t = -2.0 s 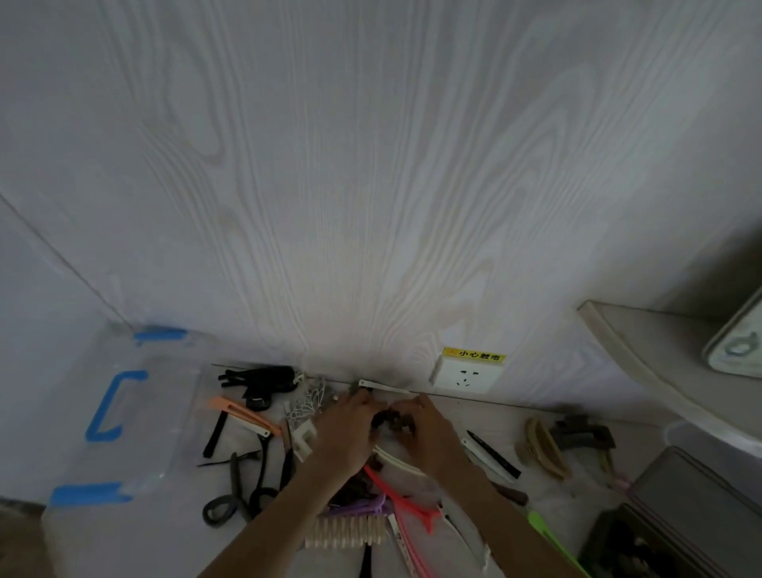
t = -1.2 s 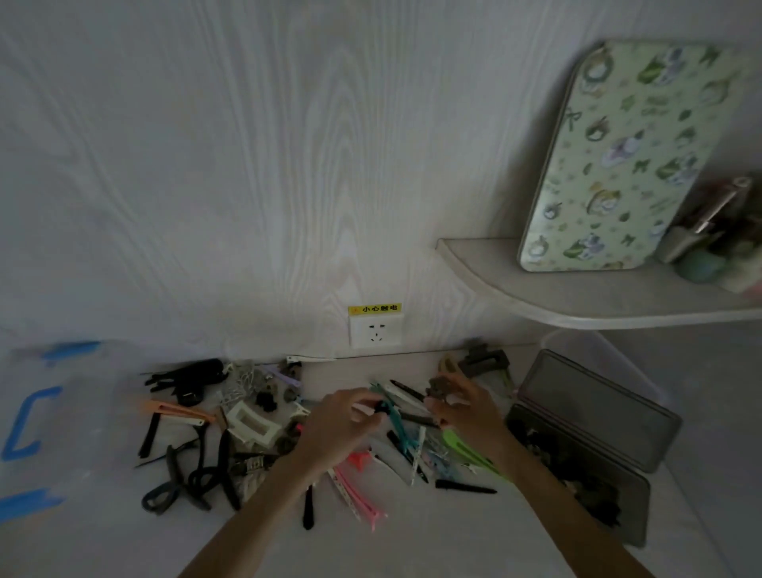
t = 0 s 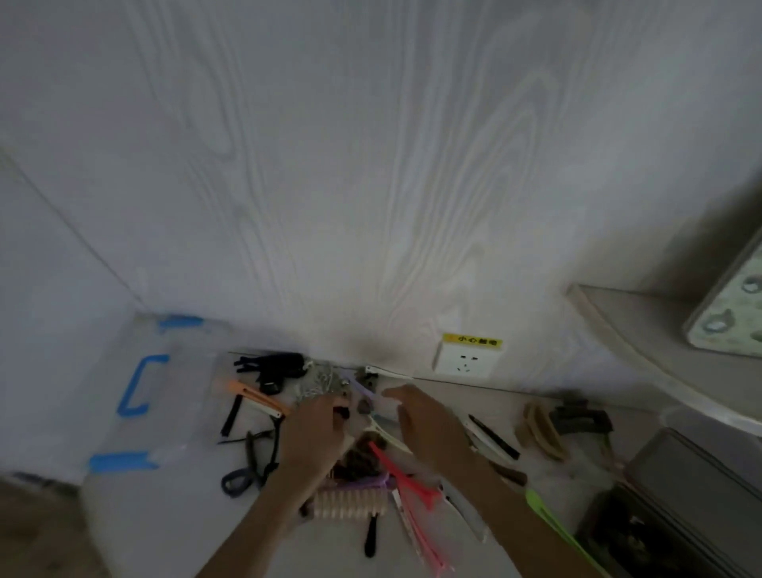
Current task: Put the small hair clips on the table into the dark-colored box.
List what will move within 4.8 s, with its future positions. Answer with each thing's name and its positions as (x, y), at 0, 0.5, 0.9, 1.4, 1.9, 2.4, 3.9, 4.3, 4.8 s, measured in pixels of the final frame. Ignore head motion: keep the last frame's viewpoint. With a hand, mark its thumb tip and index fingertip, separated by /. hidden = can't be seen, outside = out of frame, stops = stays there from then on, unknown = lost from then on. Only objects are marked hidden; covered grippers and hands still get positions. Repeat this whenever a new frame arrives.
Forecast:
small brown claw clips: hidden hidden (385, 399) (416, 429) (467, 438) outside hidden hidden hidden
small grey-brown claw clips: hidden hidden hidden (367, 407) (428, 407) (660, 542) hidden hidden hidden
small dark brown claw clips: hidden hidden hidden hidden hidden hidden hidden (346, 426) (346, 464)
left hand: (340, 406)/(352, 401) (345, 396)/(347, 384) (343, 400)/(345, 395) (379, 417)/(377, 395) (432, 416)/(432, 396) (675, 560)/(659, 525) (371, 424)/(363, 396) (350, 430)/(356, 421) (352, 471)/(358, 448)
right hand: (399, 408)/(383, 392) (366, 393)/(357, 369) (382, 406)/(380, 383) (416, 431)/(414, 424) (469, 428)/(456, 420) outside (399, 411)/(407, 414) (391, 436)/(384, 425) (376, 446)/(376, 447)

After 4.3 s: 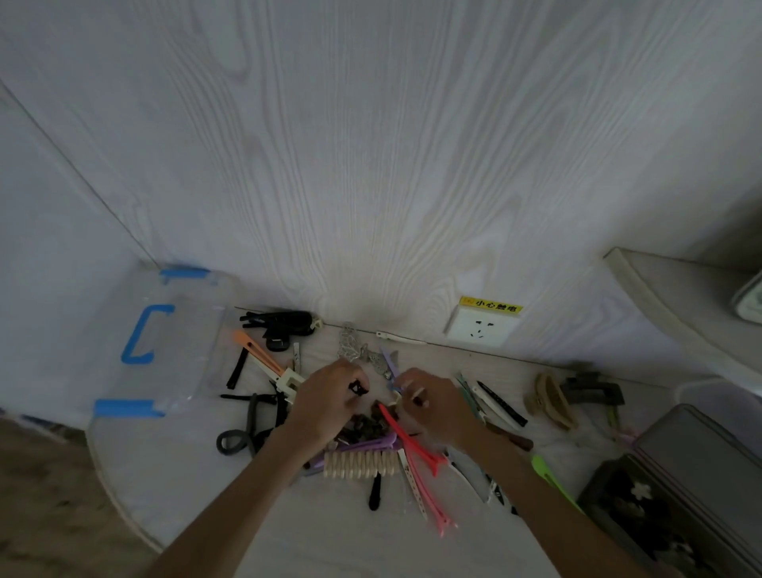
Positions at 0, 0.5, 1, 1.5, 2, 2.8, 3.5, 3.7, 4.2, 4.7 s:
long red hair clip: (411, 443) (411, 443) (428, 444) (453, 464) stops
small dark brown claw clips: (357, 387) (356, 424) (371, 400) (512, 406) (527, 407) (642, 506) hidden hidden hidden hidden
small tan claw clips: hidden (383, 416) (439, 403) (584, 440) (690, 537) (713, 551) hidden hidden hidden hidden
left hand: (361, 391)/(368, 383) (362, 431)/(368, 409) (373, 412)/(372, 392) (504, 423)/(512, 426) (533, 419)/(528, 413) (638, 528)/(647, 487) (383, 465)/(398, 437) (360, 453)/(371, 429) (241, 440)/(252, 426) (307, 434)/(308, 417)
right hand: (402, 399)/(396, 388) (387, 408)/(387, 409) (419, 411)/(423, 401) (573, 468)/(570, 441) (678, 556)/(679, 524) (692, 562)/(690, 520) (456, 477)/(462, 435) (464, 481)/(455, 444) (413, 434)/(391, 423) (381, 409)/(368, 405)

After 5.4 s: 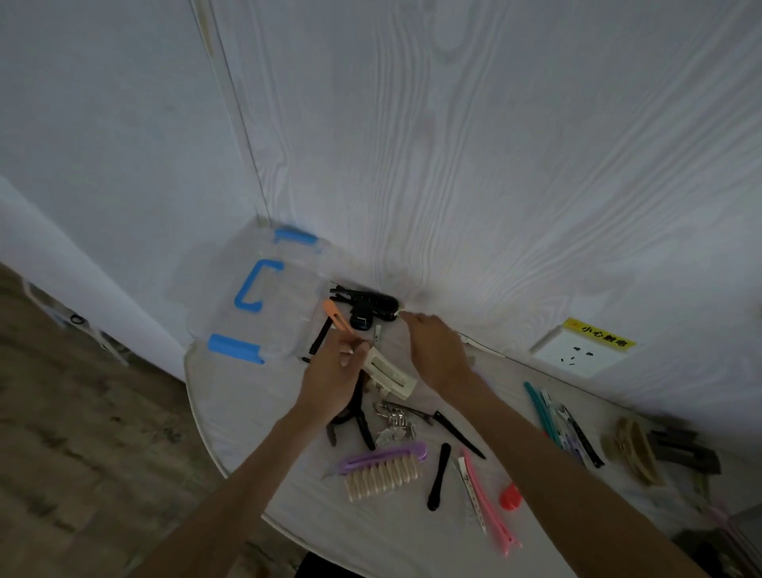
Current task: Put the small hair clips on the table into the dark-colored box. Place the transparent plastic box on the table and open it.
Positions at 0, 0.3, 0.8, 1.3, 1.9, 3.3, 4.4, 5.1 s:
small transparent plastic box: outside outside outside outside outside outside outside (584, 439)
small cream claw clip: (397, 316) (395, 317) (454, 357) (536, 412) outside outside stops
left hand: (365, 342)/(362, 341) (352, 300)/(357, 295) (340, 359)/(343, 364) (438, 412)/(446, 414) outside (650, 489)/(664, 486) outside (648, 487)/(568, 426)
right hand: (422, 334)/(404, 305) (411, 335)/(405, 309) (397, 335)/(402, 323) (539, 412)/(540, 419) outside outside outside (650, 481)/(611, 510)

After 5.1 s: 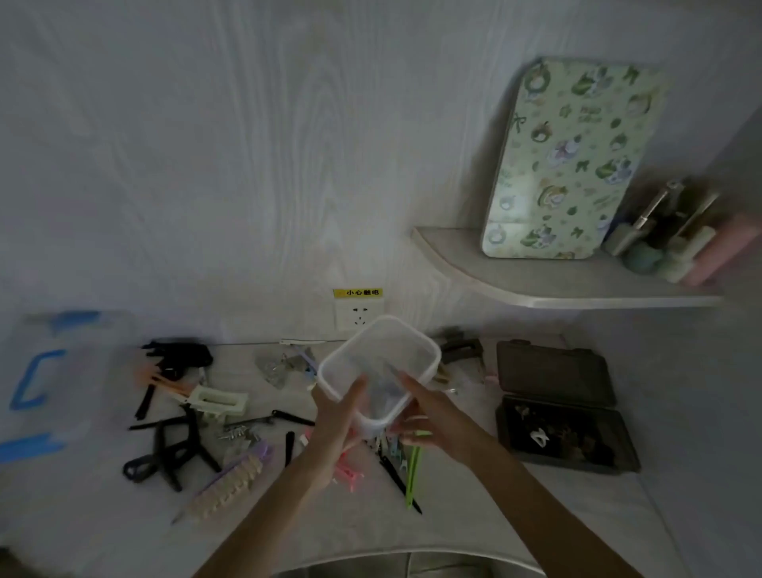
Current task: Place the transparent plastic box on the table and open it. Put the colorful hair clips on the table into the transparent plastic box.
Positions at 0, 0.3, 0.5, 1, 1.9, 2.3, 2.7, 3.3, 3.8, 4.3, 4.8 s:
small transparent plastic box: (379, 372) (371, 368) (384, 375) (381, 384) (301, 368) (264, 378) (319, 365) (387, 358) stops
long teal hair clip: (366, 374) (366, 374) (366, 374) (366, 374) (366, 374) (366, 374) (366, 374) (366, 374) (366, 374) (366, 374) (385, 436)
slim black and white hair clips: (393, 373) (393, 373) (393, 373) (393, 373) (393, 373) (402, 387) (412, 401) (428, 424) (389, 348) (370, 356) (370, 356)
left hand: (380, 377)/(352, 367) (388, 429)/(343, 354) (379, 439)/(352, 368) (400, 442)/(342, 370) (247, 350)/(248, 351) (195, 358)/(203, 352) (267, 326)/(275, 347) (350, 322)/(351, 341) (349, 325)/(343, 335) (299, 356)/(310, 332) (291, 354)/(290, 356)
right hand: (396, 374)/(389, 409) (388, 378)/(383, 391) (399, 377)/(407, 384) (398, 387)/(406, 397) (390, 313)/(372, 321) (362, 368)/(374, 356) (383, 412)/(372, 402) (418, 420)/(405, 418) (381, 343)/(371, 335) (381, 377)/(371, 374) (397, 442)/(385, 426)

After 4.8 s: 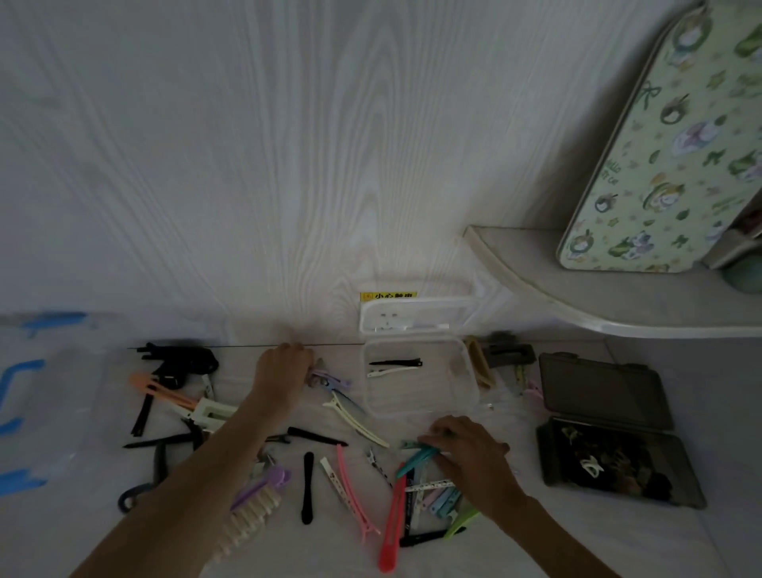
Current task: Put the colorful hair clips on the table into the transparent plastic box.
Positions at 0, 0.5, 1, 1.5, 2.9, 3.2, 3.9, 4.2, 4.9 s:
long red hair clip: (393, 524) (393, 524) (393, 524) (393, 524) (407, 386) (426, 388) stops
long lime green hair clip: (462, 521) (462, 521) (462, 521) (462, 521) (420, 374) (422, 402) stops
long teal hair clip: (418, 460) (424, 452) (399, 392) (416, 399) stops
slim lilac and white hair clips: (324, 377) (308, 375) (324, 351) hidden hidden hidden hidden hidden hidden
slim white and pale pink hair clips: hidden (447, 503) (447, 503) (447, 503) (447, 503) (447, 503) (409, 463) (398, 445) (412, 377)
left hand: (309, 361)/(306, 361) (289, 393)/(285, 392) (308, 359)/(310, 361) (424, 376)/(420, 347) (379, 391)/(380, 352) (392, 440)/(400, 428) (391, 457)/(382, 451) (391, 451)/(389, 443) (405, 380)/(405, 360)
right hand: (431, 466)/(416, 447) (443, 452)/(430, 440) (427, 375)/(411, 355) (495, 447)/(481, 444) (442, 376)/(427, 356) (452, 413)/(440, 408) (478, 478)/(466, 464) (473, 464)/(463, 456) (480, 449)/(459, 438)

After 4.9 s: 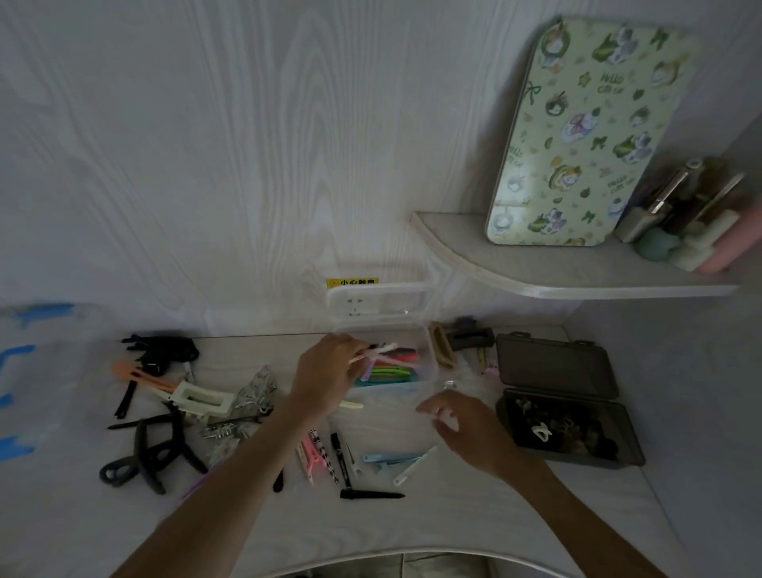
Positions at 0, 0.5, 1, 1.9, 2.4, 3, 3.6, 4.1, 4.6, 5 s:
long pink hair clip: (312, 454) (312, 454) (312, 454) (312, 454) (312, 454) (312, 454) (312, 454) (312, 454) (304, 439) (317, 439)
long black hair clip: (370, 495) (370, 495) (370, 495) (372, 420) (348, 370) (380, 384) (380, 384) hidden hidden hidden
curved black hair clip: (341, 459) (341, 459) (341, 459) (341, 459) (341, 459) (341, 459) (335, 491) (360, 399) hidden hidden
light blue hair clips: (391, 459) (391, 459) (391, 459) (391, 459) (391, 459) (368, 432) (401, 362) (372, 403) stops
black-and-white patterned hair clip: (324, 456) (324, 456) (324, 456) (324, 456) (324, 456) (324, 456) (324, 456) (324, 456) (347, 434) hidden
left hand: (368, 357)/(369, 340) (348, 397)/(373, 378) (348, 411)/(360, 384) (373, 439)/(376, 419) (341, 393)/(342, 370) (345, 453)/(345, 429) (345, 444)/(346, 434) (337, 369)/(338, 339) (288, 443)/(309, 416) (301, 438)/(306, 427)
right hand: (438, 418)/(418, 408) (455, 415)/(439, 400) (402, 432)/(397, 420) (417, 429)/(408, 425) (411, 374)/(406, 361) (373, 438)/(365, 423) (394, 374)/(392, 353) (386, 394)/(381, 390) (323, 444)/(318, 420) (348, 430)/(360, 430)

